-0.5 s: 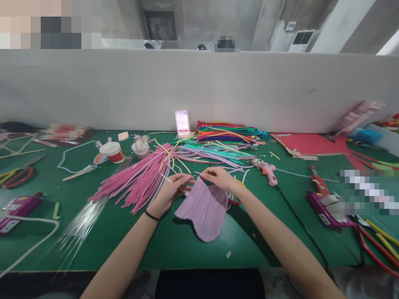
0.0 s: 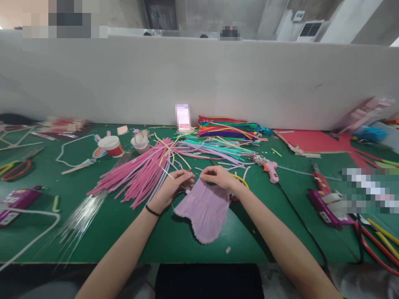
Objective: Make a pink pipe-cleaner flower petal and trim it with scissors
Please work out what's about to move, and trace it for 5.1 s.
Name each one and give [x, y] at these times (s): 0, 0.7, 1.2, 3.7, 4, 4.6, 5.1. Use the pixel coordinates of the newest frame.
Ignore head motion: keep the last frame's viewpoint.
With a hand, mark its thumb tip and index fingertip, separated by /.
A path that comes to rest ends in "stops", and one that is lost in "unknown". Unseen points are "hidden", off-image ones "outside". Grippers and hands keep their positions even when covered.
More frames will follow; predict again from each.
light pink pipe-cleaner petal: [204, 210] [206, 203] [206, 204] [198, 199] stops
bunch of lilac and teal pipe cleaners: [215, 151] [215, 151] [215, 151] [210, 148] [210, 146] [214, 130] [213, 130]
left hand: [192, 174]/[194, 178] [196, 182]/[195, 183] [197, 184]/[195, 187] [191, 175]/[193, 174] [192, 176]/[194, 174] [191, 176]/[193, 174] [187, 174]/[186, 168]
right hand: [200, 178]/[200, 179] [206, 173]/[208, 178] [205, 173]/[207, 178] [208, 152]/[208, 153] [207, 143]/[206, 141] [207, 123]/[205, 120] [206, 124]/[203, 121]

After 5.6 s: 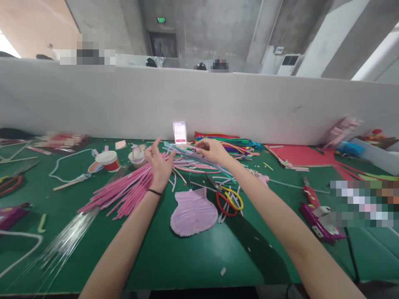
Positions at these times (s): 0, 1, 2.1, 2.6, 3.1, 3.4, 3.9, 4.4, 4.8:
bunch of lilac and teal pipe cleaners: [201, 159] [197, 202] [188, 199] [195, 194] [205, 147] [199, 157] stops
single light pink pipe cleaner: hidden hidden [220, 125] [248, 115] [214, 155] [210, 176] [213, 181] [231, 178] [227, 180]
left hand: [178, 153]/[163, 141] [191, 155]/[189, 155] [199, 158]/[202, 154] [188, 148]/[189, 148] [176, 148]/[174, 147] [177, 182]/[177, 183] [181, 188]/[182, 188] [178, 190]/[178, 193] [180, 186]/[182, 185]
right hand: [196, 150]/[194, 148] [184, 146]/[187, 153] [238, 104]/[237, 104] [266, 96]/[265, 97] [241, 137]/[240, 142] [231, 168]/[231, 172] [224, 174]/[223, 177] [233, 170]/[231, 170] [221, 180]/[220, 172]

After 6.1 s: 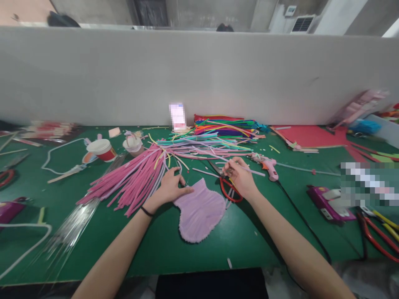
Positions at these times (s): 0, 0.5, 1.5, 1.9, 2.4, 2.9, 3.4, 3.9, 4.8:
light pink pipe-cleaner petal: [200, 212] [202, 206] [201, 193] [200, 194] [199, 192] stops
single light pink pipe cleaner: [229, 164] [216, 180] [225, 174] [222, 170] [222, 165] [288, 162] [265, 176] [285, 189] [259, 173]
left hand: [193, 188]/[184, 187] [192, 173]/[190, 176] [201, 183]/[200, 181] [201, 182]/[198, 182] [199, 181]/[196, 180] [198, 178]/[194, 178] stops
right hand: [230, 161]/[231, 163] [208, 177]/[207, 180] [207, 180]/[204, 174] [196, 173]/[198, 179] [199, 169]/[197, 168] [385, 171]/[334, 167] [308, 172]/[280, 177] outside/[356, 199] [329, 168]/[291, 172]

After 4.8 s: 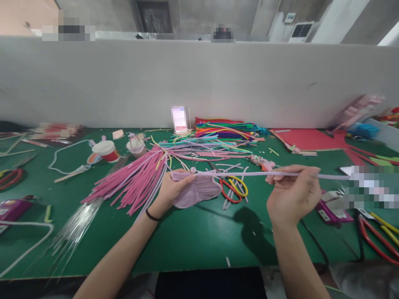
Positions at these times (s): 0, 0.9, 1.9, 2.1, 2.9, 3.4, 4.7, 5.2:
light pink pipe-cleaner petal: [196, 190] [196, 189] [185, 201] [186, 201] [203, 182] [194, 192] [195, 200] [197, 199]
single light pink pipe cleaner: [256, 174] [225, 167] [226, 169] [226, 167] [198, 173] [195, 173] [201, 176] [201, 177]
left hand: [196, 177]/[192, 177] [195, 178]/[192, 179] [193, 183]/[190, 183] [192, 184]/[188, 183] [195, 180]/[194, 176] [196, 178]/[194, 176] [192, 177]/[187, 168] [183, 170]/[183, 174]
right hand: [319, 168]/[285, 172] [258, 158]/[245, 169] [192, 182]/[189, 183] unknown

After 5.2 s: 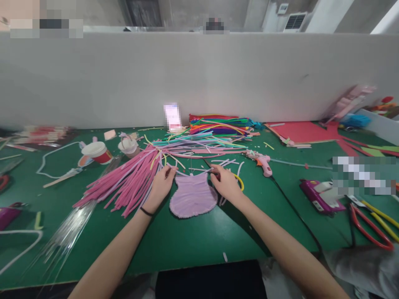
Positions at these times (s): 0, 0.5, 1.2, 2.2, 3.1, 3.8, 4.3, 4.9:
light pink pipe-cleaner petal: [193, 197] [195, 193] [197, 197] [195, 204] [199, 203] [200, 212] stops
single light pink pipe cleaner: [197, 175] [199, 170] [202, 171] [200, 176] [203, 178] stops
left hand: [177, 169]/[178, 173] [177, 167]/[178, 169] [175, 165]/[178, 165] [195, 180]/[193, 181] [193, 180]/[195, 177] [193, 181]/[196, 183] [191, 178]/[194, 179] [194, 181]/[193, 180]
right hand: [214, 176]/[210, 166] [211, 174]/[210, 164] [206, 171]/[205, 172] [199, 180]/[197, 179] [207, 174]/[199, 167] [207, 178]/[202, 178] [205, 180]/[204, 172] [204, 179]/[203, 179]

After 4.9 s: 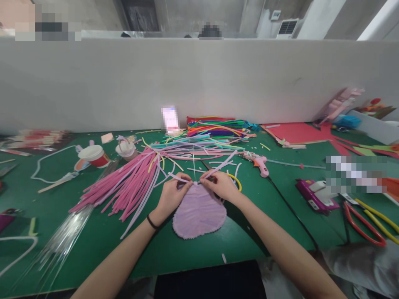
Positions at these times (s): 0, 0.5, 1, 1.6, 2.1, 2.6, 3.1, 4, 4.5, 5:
light pink pipe-cleaner petal: [199, 213] [197, 218] [193, 225] [193, 222] [195, 216] [196, 218] [196, 213] [196, 214] [195, 220] [195, 227]
single light pink pipe cleaner: [201, 181] [202, 187] [203, 195] [204, 193] [202, 187] [198, 182] [198, 179] [195, 176] [189, 175] [192, 177]
left hand: [192, 183]/[191, 182] [193, 186]/[194, 185] [196, 190]/[196, 189] [198, 195]/[196, 188] [194, 189]/[194, 189] [193, 188]/[193, 188] [191, 185]/[189, 188] [188, 180]/[187, 182] [192, 183]/[192, 182] unknown
right hand: [201, 181]/[200, 181] [199, 192]/[199, 191] [199, 199]/[200, 200] [201, 197]/[201, 197] [202, 189]/[201, 191] [200, 189]/[197, 190] [198, 184]/[197, 185] [197, 186]/[195, 183] [195, 188]/[193, 186] [192, 192]/[194, 192]

